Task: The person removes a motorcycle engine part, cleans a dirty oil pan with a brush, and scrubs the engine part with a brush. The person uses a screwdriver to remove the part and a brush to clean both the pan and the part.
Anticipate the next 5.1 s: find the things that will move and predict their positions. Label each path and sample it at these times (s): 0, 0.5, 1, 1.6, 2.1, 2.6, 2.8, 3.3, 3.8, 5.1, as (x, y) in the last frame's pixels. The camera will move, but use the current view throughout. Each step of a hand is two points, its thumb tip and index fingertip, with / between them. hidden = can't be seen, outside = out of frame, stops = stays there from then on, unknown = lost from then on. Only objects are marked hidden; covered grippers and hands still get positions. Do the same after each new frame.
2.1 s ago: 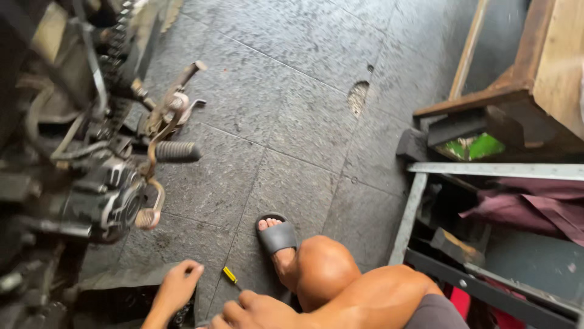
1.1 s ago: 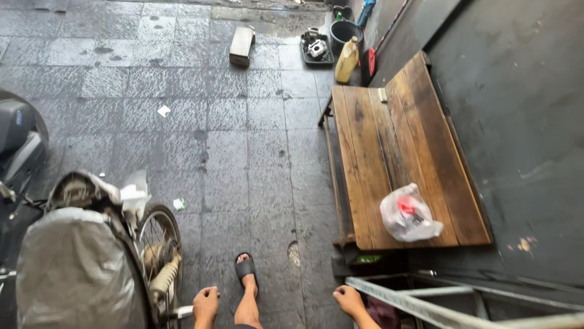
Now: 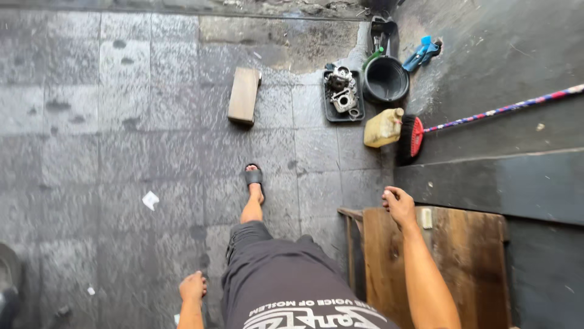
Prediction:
black cut-open jug oil pan: (382, 38) (382, 38) (382, 38) (382, 38) (382, 38) (379, 43) (378, 45) (361, 23) (345, 66) outside
green plastic bottle funnel: (375, 55) (375, 55) (375, 55) (375, 55) (375, 55) (378, 54) (378, 49) (344, 61) (229, 91) (257, 236)
long wire brush: hidden (391, 37) (391, 37) (391, 37) (391, 37) (391, 37) (389, 32) (376, 9) (358, 60) hidden
small black-handled paintbrush: hidden (383, 38) (383, 38) (383, 38) (383, 38) (383, 38) (384, 36) (367, 19) hidden hidden
left hand: (202, 258)/(207, 263) (195, 23)/(197, 29) outside outside (387, 6)/(387, 5) unknown
right hand: (383, 188)/(381, 184) (331, 150)/(328, 152) outside (338, 26)/(334, 33) (381, 37)/(389, 48) (380, 44)/(387, 46) (384, 41)/(390, 42) (353, 52)/(357, 58) (237, 91)/(231, 97) (249, 254)/(240, 249)

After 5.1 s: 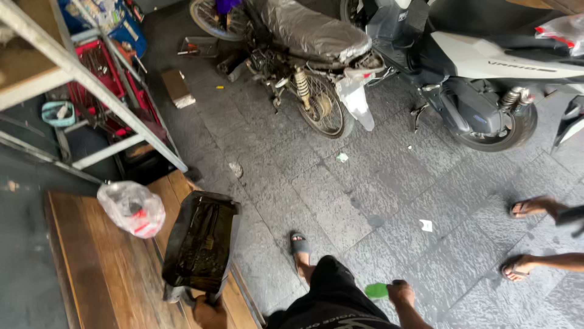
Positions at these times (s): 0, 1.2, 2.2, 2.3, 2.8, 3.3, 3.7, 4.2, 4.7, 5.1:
black cut-open jug oil pan: (201, 245) hidden (154, 54) (151, 55) (161, 51) (166, 44) (165, 37) (155, 31) outside outside
green plastic bottle funnel: (378, 291) (285, 183) (235, 47) (231, 48) (229, 59) (234, 69) (226, 58) stops
left hand: (200, 288)/(197, 285) (208, 77)/(211, 78) (147, 74)/(145, 77) (145, 72)/(144, 74) (156, 67)/(154, 67) (159, 59)/(154, 58) (158, 54)/(152, 54) (150, 50)/(146, 51) (132, 14)/(131, 18) outside
right hand: (380, 274)/(388, 272) (297, 173)/(304, 179) (234, 44)/(241, 45) (230, 45)/(237, 46) (227, 56)/(231, 57) (235, 68)/(237, 67) (228, 56)/(233, 53) (208, 12)/(211, 11) outside outside

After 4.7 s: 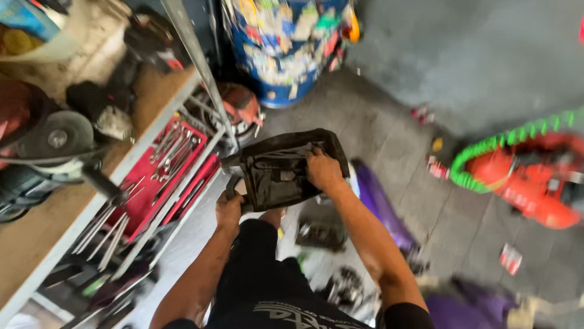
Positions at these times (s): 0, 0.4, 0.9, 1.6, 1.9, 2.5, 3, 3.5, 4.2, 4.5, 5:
black cut-open jug oil pan: (285, 171) (308, 89) outside outside outside outside (377, 11) (367, 12) (364, 26) (370, 27) (372, 32)
long wire brush: (285, 163) (305, 82) (323, 7) outside outside outside (369, 29) outside (357, 14) (357, 28) (358, 43)
small black-handled paintbrush: (290, 175) hidden hidden hidden hidden hidden hidden (384, 17) (384, 27) (384, 32) (390, 45)
left hand: (240, 197)/(239, 192) (262, 118)/(257, 115) (290, 46)/(282, 39) (339, 47)/(325, 50) (344, 56)/(334, 62) (377, 48)/(364, 51) (399, 67)/(395, 73) (397, 63)/(392, 68) (399, 71)/(394, 80) (399, 71)/(391, 79) (402, 77)/(397, 81)
right hand: (310, 165)/(307, 154) (332, 79)/(329, 74) outside outside outside outside (383, 3)/(368, 3) outside outside (372, 1)/(352, 3) (369, 18)/(354, 19)

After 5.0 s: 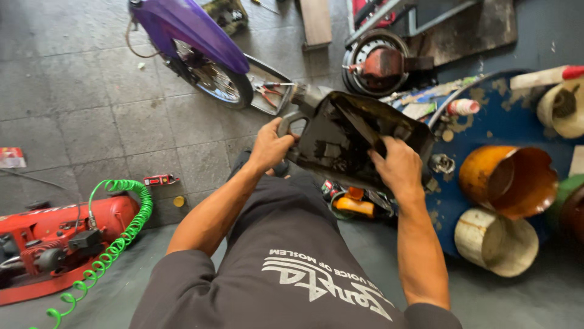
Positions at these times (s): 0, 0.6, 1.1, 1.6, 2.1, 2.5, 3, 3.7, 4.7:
black cut-open jug oil pan: (358, 142) (359, 129) (358, 126) (360, 128) (360, 119) (364, 107) (360, 114) (357, 128) (339, 244)
long wire brush: (360, 125) (357, 118) (379, 120) (388, 122) (356, 120) (343, 102) (339, 109) (365, 135) (327, 275)
small black-handled paintbrush: (330, 152) (340, 146) (346, 142) (347, 145) (343, 139) (342, 128) (340, 133) (339, 144) hidden
left hand: (294, 136)/(294, 131) (297, 131)/(297, 121) (297, 131)/(297, 122) (294, 134)/(298, 124) (296, 123)/(298, 114) (300, 107)/(301, 100) (298, 111)/(300, 104) (298, 117)/(305, 109) (327, 194)/(325, 188)
right hand: (370, 152)/(381, 140) (369, 148)/(373, 141) (390, 150)/(377, 149) (392, 158)/(383, 149) (371, 146)/(382, 131) (359, 127)/(370, 115) (354, 131)/(364, 119) (361, 158)/(376, 152) (306, 281)/(315, 288)

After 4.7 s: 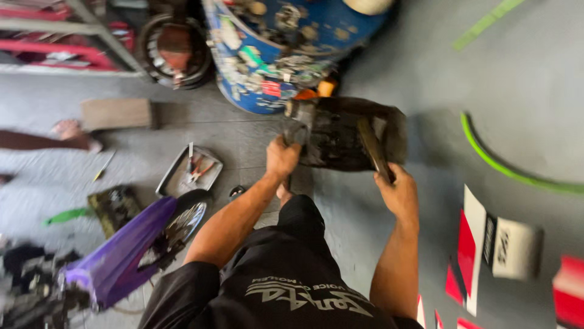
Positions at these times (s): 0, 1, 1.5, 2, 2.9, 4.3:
black cut-open jug oil pan: (347, 134) (361, 136) (366, 130) (351, 136) (256, 129) (159, 71)
long wire brush: (374, 151) (401, 152) (411, 146) (378, 147) (285, 117) outside
small black-handled paintbrush: hidden (352, 150) (361, 148) (345, 149) (262, 139) (186, 70)
left hand: (296, 142)/(290, 141) (315, 141)/(309, 135) (319, 141)/(314, 136) (305, 146)/(302, 138) (229, 172)/(221, 162) (154, 151)/(144, 149)
right hand: (377, 173)/(385, 163) (404, 178)/(400, 175) (415, 178)/(411, 175) (388, 173)/(381, 169) (314, 116)/(303, 121) outside

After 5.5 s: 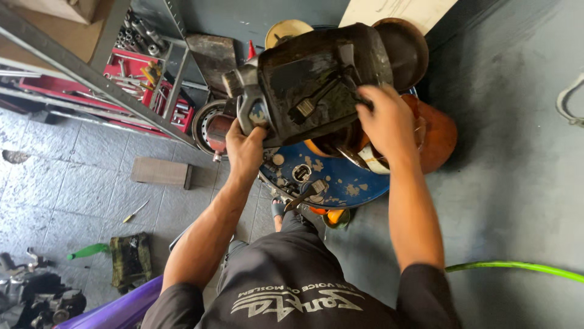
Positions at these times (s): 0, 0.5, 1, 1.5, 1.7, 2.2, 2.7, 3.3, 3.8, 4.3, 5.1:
black cut-open jug oil pan: (315, 84) (332, 54) (353, 32) (354, 35) (348, 35) (358, 26) (371, 18) (373, 15) (375, 20) (370, 22) (380, 14)
small black-handled paintbrush: (317, 97) (335, 69) (385, 38) (376, 63) (361, 71) (363, 54) (365, 58) (382, 45) (389, 35) (381, 35) hidden
left hand: (261, 128)/(259, 116) (284, 93)/(280, 88) (302, 60)/(292, 53) (294, 54)/(287, 41) (294, 52)/(286, 42) (308, 49)/(293, 32) (318, 43)/(306, 23) (324, 37)/(313, 27) (326, 43)/(311, 26) (323, 47)/(311, 40) (336, 45)/(323, 34)
right hand: (362, 109)/(365, 94) (359, 68)/(354, 49) (393, 36)/(399, 31) (378, 64)/(384, 56) (346, 80)/(346, 70) (346, 74)/(349, 61) (352, 60)/(353, 48) (366, 49)/(368, 38) (369, 40)/(373, 30) (368, 39)/(373, 29) (390, 28)/(392, 25)

